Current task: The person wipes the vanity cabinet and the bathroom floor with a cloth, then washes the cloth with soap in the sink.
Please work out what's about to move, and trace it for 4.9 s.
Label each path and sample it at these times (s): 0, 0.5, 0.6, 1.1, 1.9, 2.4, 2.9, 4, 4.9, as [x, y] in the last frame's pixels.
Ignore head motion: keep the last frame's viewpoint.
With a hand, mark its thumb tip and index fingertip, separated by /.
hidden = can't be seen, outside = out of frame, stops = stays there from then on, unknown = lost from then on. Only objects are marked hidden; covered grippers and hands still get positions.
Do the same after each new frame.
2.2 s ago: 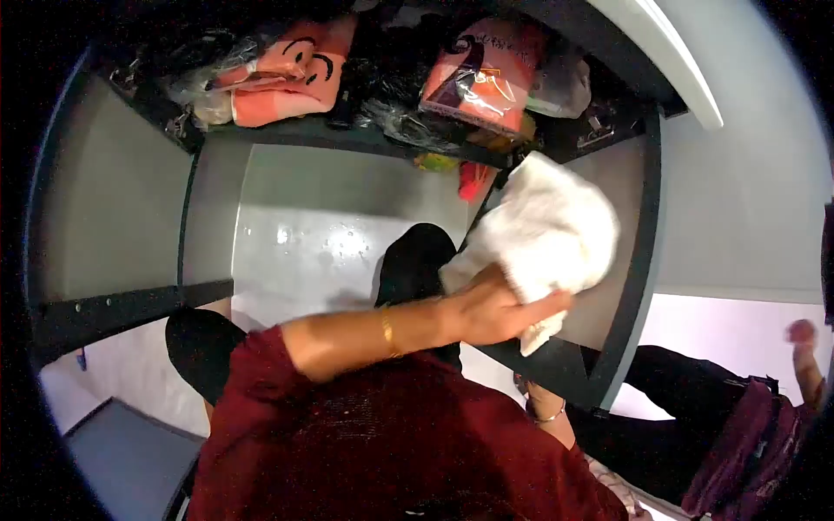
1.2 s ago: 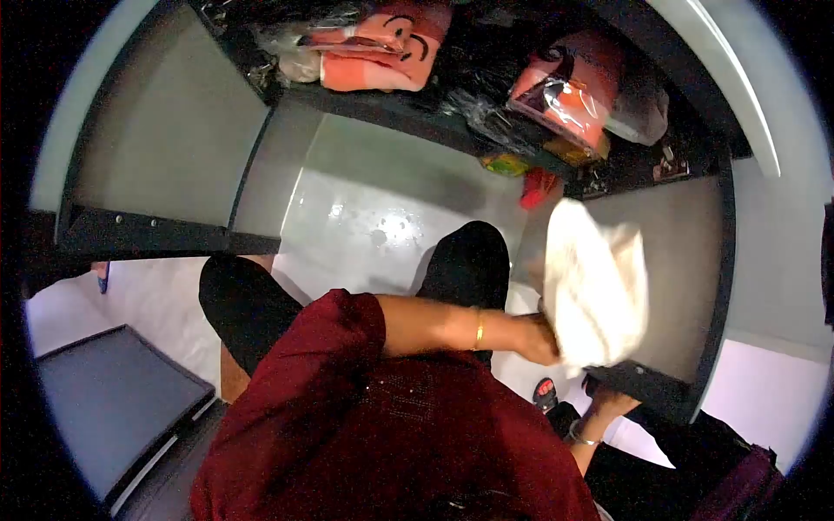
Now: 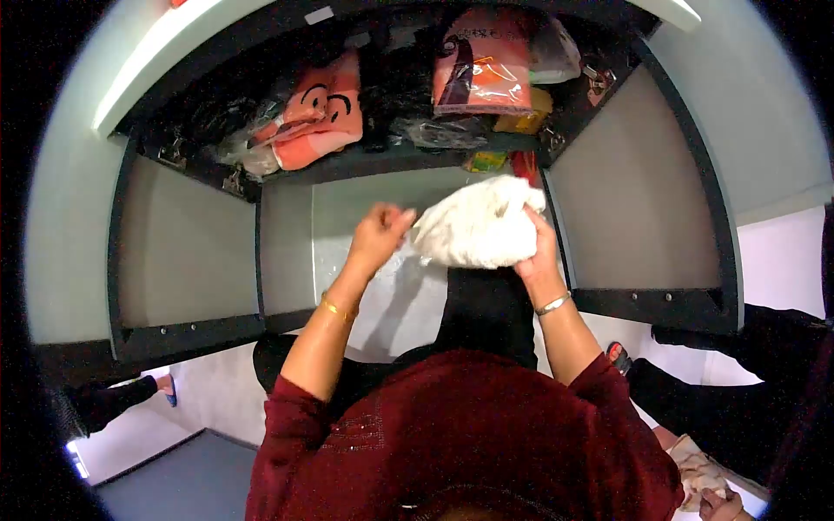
white cloth: [480, 224] [519, 183] [519, 187] [502, 145] [318, 226] [274, 226] [259, 190] [356, 170] [302, 166]
dark cabinet door with gold handle: [186, 254] [186, 254] [186, 254] [186, 254] [171, 277] [163, 280] [160, 280] [160, 280] [158, 254]
left hand: [412, 215]/[406, 220] [438, 106]/[442, 110] [436, 104]/[441, 109] [408, 146]/[415, 153] [137, 333]/[113, 367] [138, 331]/[114, 363] [139, 333]/[114, 366] [135, 335]/[115, 361] [132, 333]/[114, 363]
right hand: [525, 207]/[510, 195] [531, 177]/[538, 160] [528, 180]/[539, 162] [488, 155]/[491, 140] [317, 206]/[312, 183] [275, 199]/[274, 193] [266, 208]/[257, 202] [334, 188]/[332, 184] [262, 174]/[262, 170]

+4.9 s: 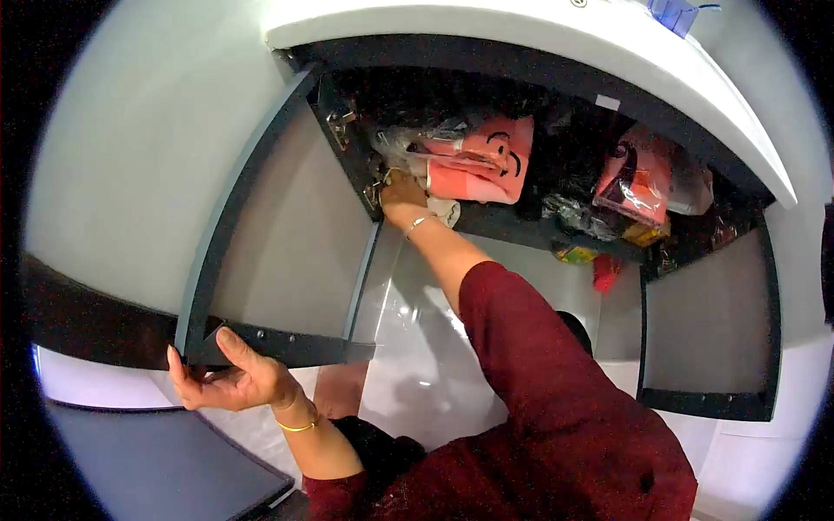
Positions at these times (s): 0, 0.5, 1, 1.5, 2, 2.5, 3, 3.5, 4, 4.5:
white cloth: [437, 206] [394, 229] [396, 213] [366, 174] [376, 181] [334, 192] [353, 237] [310, 74] [188, 329] [385, 308]
dark cabinet door with gold handle: [287, 234] [276, 241] [270, 250] [267, 256] [270, 254] [260, 265] [257, 253] [252, 260] [261, 195] [265, 258]
left hand: [214, 324]/[165, 349] [215, 327]/[169, 348] [213, 329]/[168, 350] [218, 332]/[171, 351] [220, 330]/[171, 346] [221, 330]/[173, 344] [218, 331]/[177, 342] [215, 331]/[175, 340] [206, 338]/[157, 368] [192, 347]/[152, 364]
right hand: [392, 195]/[391, 190] [383, 188]/[378, 177] [392, 189]/[379, 176] [358, 98]/[357, 91] [366, 141]/[357, 129] [313, 83]/[308, 73] [366, 127]/[356, 122] [293, 100]/[252, 89] [191, 369]/[157, 360] [400, 291]/[395, 274]

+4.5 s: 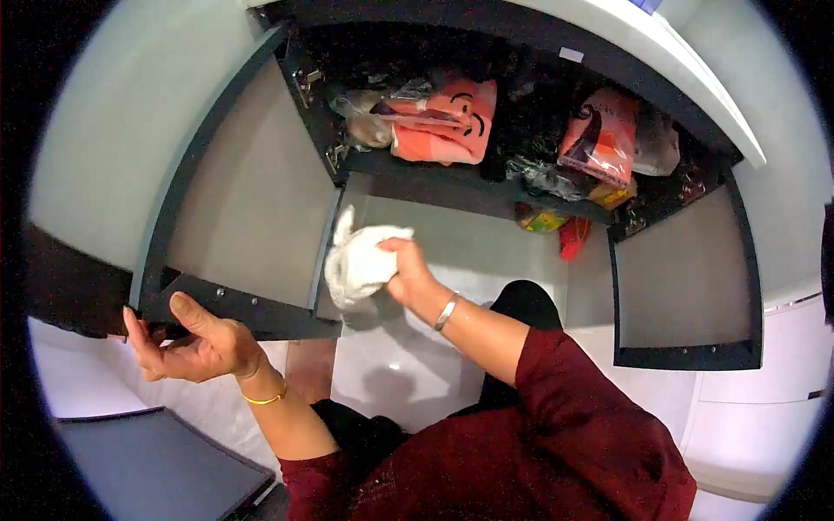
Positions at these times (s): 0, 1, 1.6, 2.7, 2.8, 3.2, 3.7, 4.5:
white cloth: [361, 262] [477, 188] [569, 247] [564, 208] [561, 205] [541, 200] [595, 213] [601, 387]
dark cabinet door with gold handle: [245, 202] [254, 196] [253, 199] [246, 202] [246, 202] [251, 208] [241, 210] [256, 222]
left hand: [169, 288]/[125, 311] [169, 283]/[128, 307] [165, 282]/[128, 306] [166, 278]/[129, 306] [162, 280]/[127, 308] [158, 281]/[124, 315] [171, 277]/[132, 306] [251, 295]/[183, 320]
right hand: [376, 243]/[371, 228] [464, 202]/[462, 189] [589, 244]/[595, 225] [557, 222]/[552, 204] [552, 218]/[549, 201] [532, 213]/[528, 191] [593, 231]/[591, 220] [613, 387]/[608, 382]

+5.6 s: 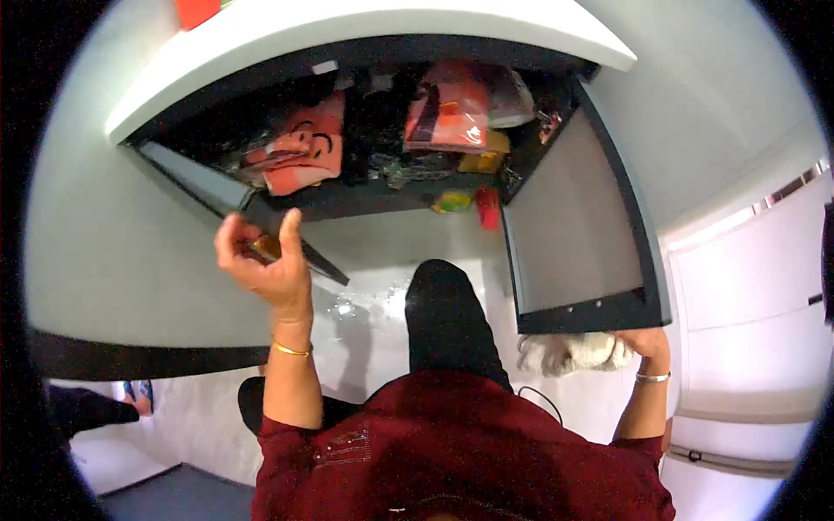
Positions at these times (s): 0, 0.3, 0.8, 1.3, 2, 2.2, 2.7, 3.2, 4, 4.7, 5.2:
white cloth: [573, 353] [455, 314] [377, 215] [384, 217] [321, 282] [296, 296] [305, 295] [308, 293] [417, 258] [368, 296] [392, 299]
dark cabinet door with gold handle: [235, 208] [254, 189] [250, 163] [351, 152] stops
dark cabinet door with gold handle: [584, 228] [497, 184] [456, 124] [437, 167] stops
left hand: [285, 212]/[236, 216] [286, 200]/[279, 200] [317, 149]/[307, 140] [304, 158]/[293, 130] [211, 372]/[207, 363] [231, 372]/[229, 365] [317, 325]/[310, 316] [317, 334]/[306, 315] [419, 302]/[423, 286] [396, 343]/[387, 329] [396, 348]/[396, 341]
right hand: [602, 332]/[607, 306] [457, 289]/[469, 265] [358, 147]/[377, 136] [372, 171]/[388, 149] [326, 286]/[319, 263] [334, 303]/[321, 280] [319, 289]/[311, 284] [299, 308]/[297, 284] [431, 269]/[425, 253] [344, 308]/[353, 289] [384, 314]/[387, 298]

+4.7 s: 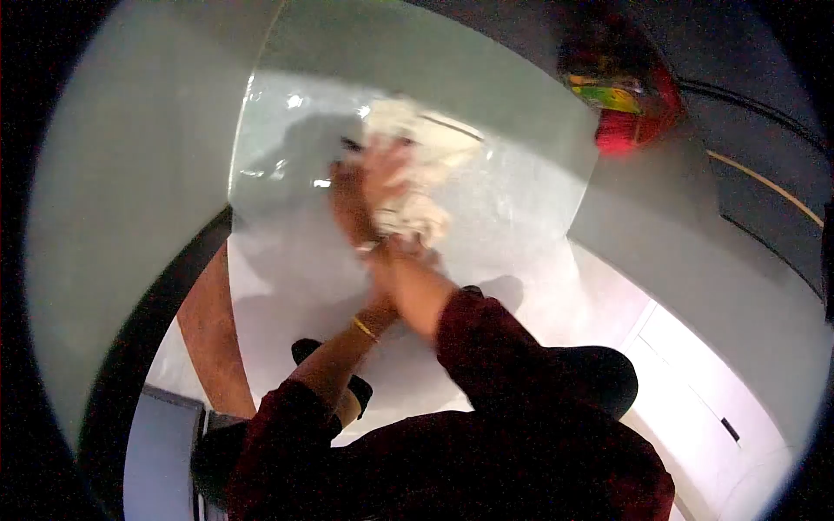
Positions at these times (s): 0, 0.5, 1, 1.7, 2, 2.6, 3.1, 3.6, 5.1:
white cloth: [414, 163] [449, 187] [385, 115] [289, 198] [360, 246] [159, 275] [182, 246] [241, 258] [310, 185]
left hand: [425, 266]/[420, 235] [414, 265]/[417, 250] [342, 200]/[346, 185] [330, 275]/[313, 256] [387, 301]/[384, 286] [226, 301]/[214, 301] [269, 269]/[242, 259] [322, 290]/[291, 266] [328, 513]/[302, 491]
right hand: [356, 159]/[394, 136] [425, 205]/[447, 185] [339, 143]/[366, 106] [302, 256]/[284, 239] [376, 282]/[360, 270] [183, 301]/[168, 300] [208, 266]/[182, 257] [263, 254]/[245, 255] [312, 201]/[289, 191]

